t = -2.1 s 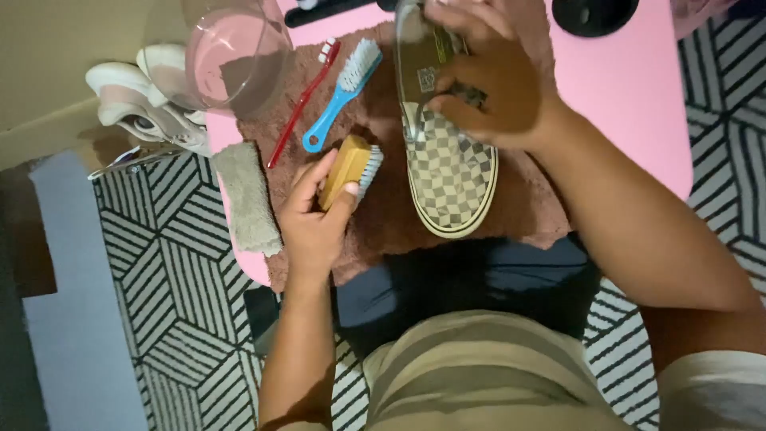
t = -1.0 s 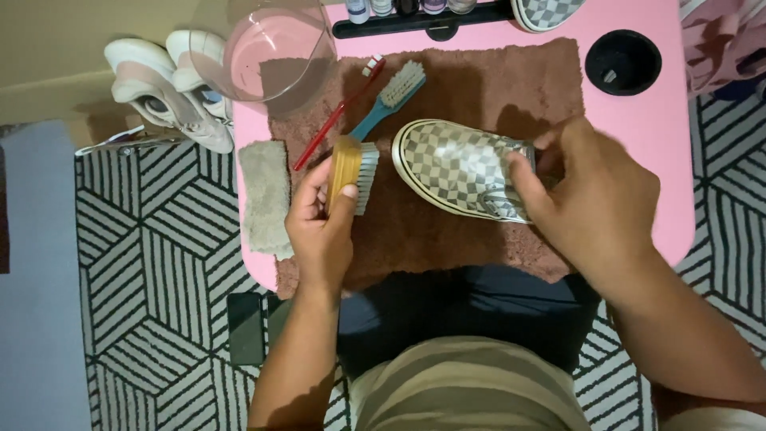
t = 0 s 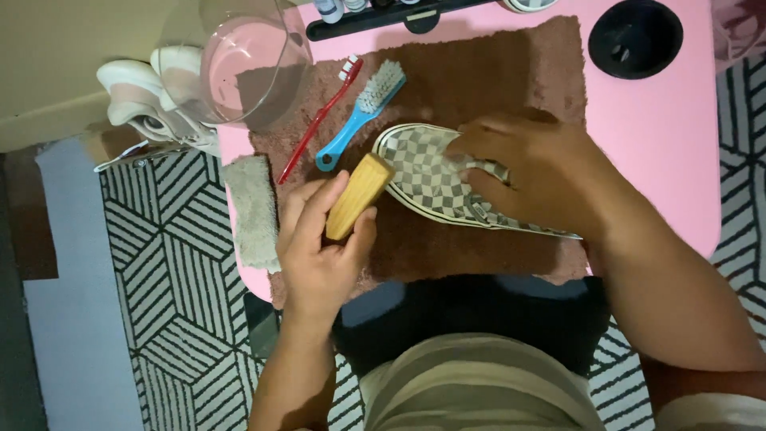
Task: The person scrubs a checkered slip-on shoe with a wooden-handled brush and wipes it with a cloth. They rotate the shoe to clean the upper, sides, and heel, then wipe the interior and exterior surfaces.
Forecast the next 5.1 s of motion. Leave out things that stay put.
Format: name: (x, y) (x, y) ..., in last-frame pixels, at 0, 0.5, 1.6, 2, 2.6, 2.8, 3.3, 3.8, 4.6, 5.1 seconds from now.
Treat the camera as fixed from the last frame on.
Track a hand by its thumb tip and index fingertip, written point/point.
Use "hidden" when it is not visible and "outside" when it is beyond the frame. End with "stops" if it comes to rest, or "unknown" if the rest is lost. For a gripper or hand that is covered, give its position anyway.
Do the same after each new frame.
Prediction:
wooden-handled brush: (358, 196) (421, 221) (438, 223) (399, 205) (426, 211) (379, 180) (392, 191) (394, 193) (379, 190) (392, 197)
left hand: (367, 206)/(342, 175) (424, 242)/(415, 203) (437, 241)/(413, 211) (400, 224)/(379, 195) (424, 232)/(409, 197) (378, 196)/(366, 160) (394, 213)/(376, 176) (399, 214)/(367, 186) (380, 208)/(362, 173) (399, 218)/(374, 178)

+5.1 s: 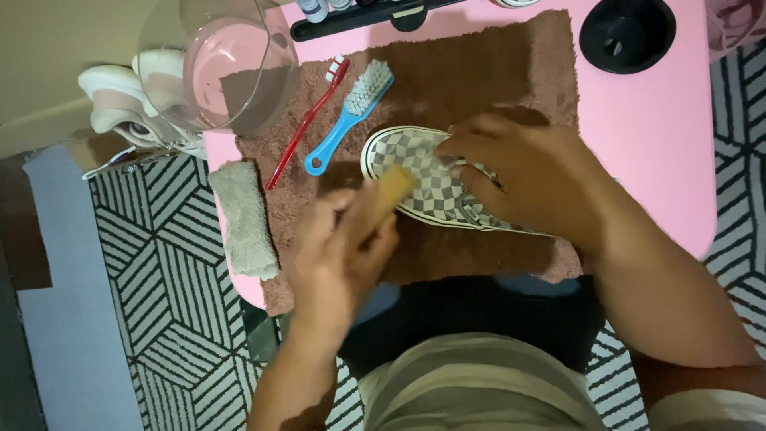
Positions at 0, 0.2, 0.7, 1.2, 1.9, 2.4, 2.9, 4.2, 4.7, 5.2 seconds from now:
checkered slip-on shoe: (463, 186) (463, 186) (463, 188) (461, 197) (452, 175) stops
wooden-handled brush: (382, 201) (415, 229) (318, 207) (314, 205) (319, 204) (392, 200) (403, 200) (380, 182) (359, 146) (376, 104)
left hand: (390, 222)/(362, 183) (417, 252)/(400, 210) (313, 213)/(301, 184) (308, 213)/(297, 182) (312, 211)/(301, 182) (402, 226)/(375, 190) (405, 216)/(392, 183) (385, 205)/(368, 167) (359, 165)/(342, 127) (377, 128)/(358, 95)
right hand: (464, 168)/(441, 147) (461, 168)/(441, 151) (462, 168)/(441, 151) (454, 186)/(445, 149) (455, 158)/(433, 120) (455, 152)/(419, 129) (460, 151)/(420, 126) (460, 150)/(416, 122) stops

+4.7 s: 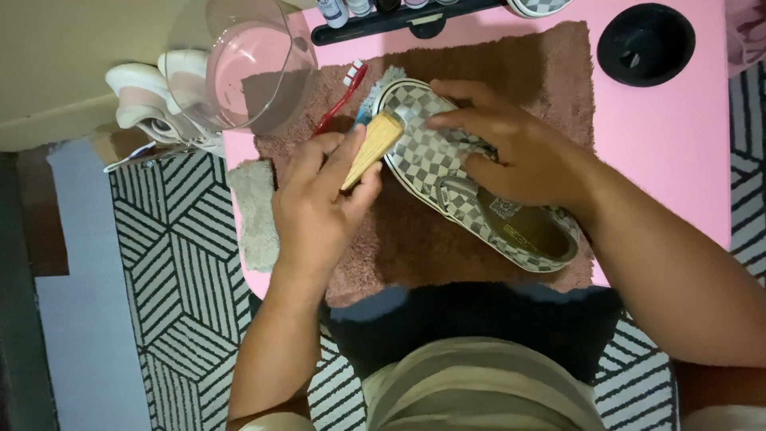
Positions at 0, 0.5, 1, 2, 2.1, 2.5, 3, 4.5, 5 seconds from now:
wooden-handled brush: (372, 148) (390, 107) (388, 136) (409, 207) (400, 197) (406, 200) (451, 217) (379, 217) (432, 217)
left hand: (371, 166)/(357, 130) (390, 131)/(373, 99) (390, 157)/(375, 116) (412, 234)/(389, 192) (405, 218)/(389, 186) (412, 219)/(390, 183) (449, 244)/(436, 211) (385, 232)/(368, 197) (428, 234)/(424, 203)
right hand: (468, 155)/(425, 126) (469, 156)/(427, 122) (469, 156)/(423, 118) (468, 156)/(426, 122) (467, 154)/(426, 121) (467, 155)/(427, 122) (468, 155)/(428, 121) (532, 276)/(547, 220) (549, 240)/(567, 237)

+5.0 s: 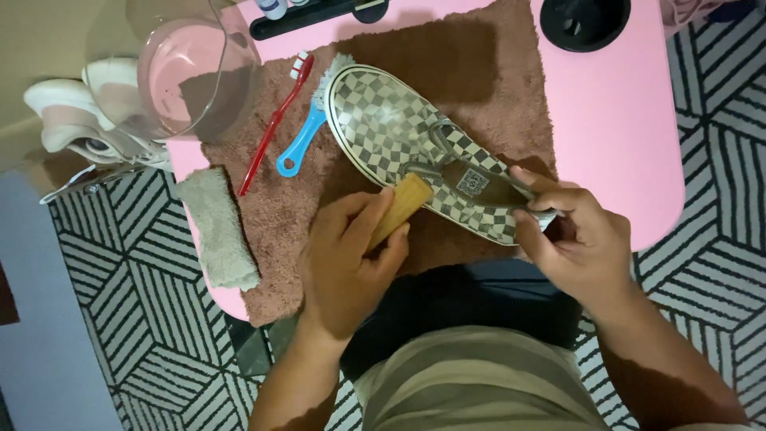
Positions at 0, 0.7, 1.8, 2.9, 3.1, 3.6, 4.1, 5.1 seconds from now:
wooden-handled brush: (399, 208) (454, 232) (462, 231) (467, 219) (453, 227) (409, 212) (291, 225) (291, 240)
folded grey cloth: (218, 229) (218, 229) (218, 229) (218, 229) (218, 229) (218, 229) (218, 229) (215, 207)
left hand: (397, 226)/(388, 195) (450, 249)/(450, 222) (454, 245)/(458, 215) (459, 240)/(461, 205) (447, 244)/(441, 219) (406, 232)/(398, 200) (294, 241)/(267, 217) (239, 222)/(210, 201)
right hand: (517, 216)/(533, 211) (530, 206)/(534, 204) (528, 205)/(542, 204) (532, 202)/(539, 204) (529, 202)/(538, 204) (532, 200)/(540, 203) (530, 204)/(542, 201) (531, 209)/(539, 199)

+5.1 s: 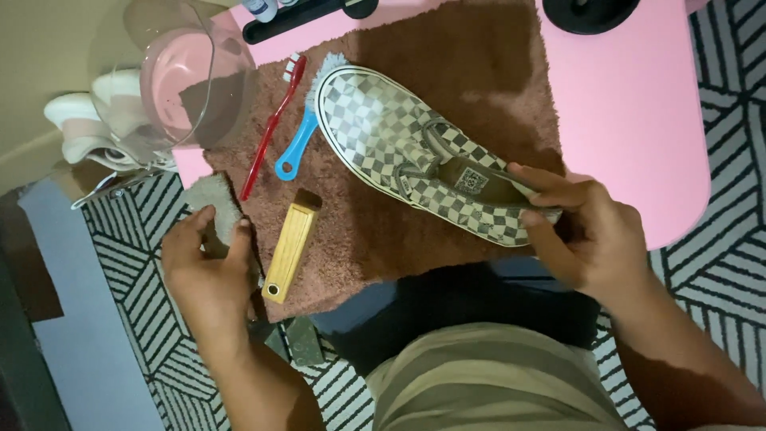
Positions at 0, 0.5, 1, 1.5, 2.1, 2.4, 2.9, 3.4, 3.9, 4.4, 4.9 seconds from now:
checkered slip-on shoe: (427, 158) (427, 158) (426, 160) (426, 158) (425, 154) (422, 155) (424, 159) (418, 160) (416, 174) (395, 183) (437, 183)
folded grey cloth: (215, 213) (255, 214) (346, 134) (393, 184) (420, 194) (443, 205) (352, 276) (218, 232) (222, 250) stops
left hand: (239, 227)/(210, 208) (255, 213)/(245, 165) (357, 173)/(343, 126) (410, 223)/(403, 185) (413, 232)/(414, 186) (454, 246)/(451, 204) (342, 285)/(330, 250) (231, 248)/(212, 235) (368, 294)/(366, 265) (376, 308)/(367, 252) (352, 272)/(357, 222)
right hand: (529, 210)/(537, 200) (529, 209)/(539, 202) (527, 206)/(532, 198) (526, 207)/(536, 197) (526, 205)/(536, 199) (526, 206)/(538, 199) (531, 220)/(535, 201) (556, 237)/(535, 211) (509, 276)/(483, 273) (400, 316)/(409, 308) (385, 318)/(391, 304)

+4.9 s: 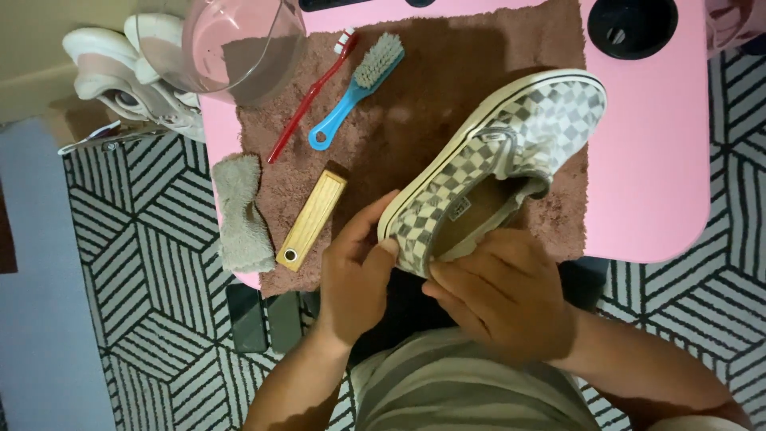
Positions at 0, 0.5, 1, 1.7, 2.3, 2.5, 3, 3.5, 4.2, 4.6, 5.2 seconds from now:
checkered slip-on shoe: (493, 165) (533, 170) (531, 171) (534, 170) stops
wooden-handled brush: (311, 218) (311, 218) (325, 198) (319, 203) (392, 231) (405, 238) (415, 226) (409, 201) (420, 190) (420, 209) (394, 206)
left hand: (388, 244)/(398, 197) (401, 195)/(411, 168) (349, 227)/(324, 204) (327, 221)/(301, 185) (402, 245)/(388, 204) (411, 257)/(401, 207) (411, 239)/(411, 197) (414, 215)/(412, 174) (423, 206)/(420, 163) (420, 226)/(421, 181) (399, 215)/(400, 176)
right hand: (427, 287)/(437, 274) (429, 238)/(430, 198) (441, 241)/(433, 239) (439, 248)/(444, 249) (438, 250)/(447, 252) (442, 253)/(449, 251) stops

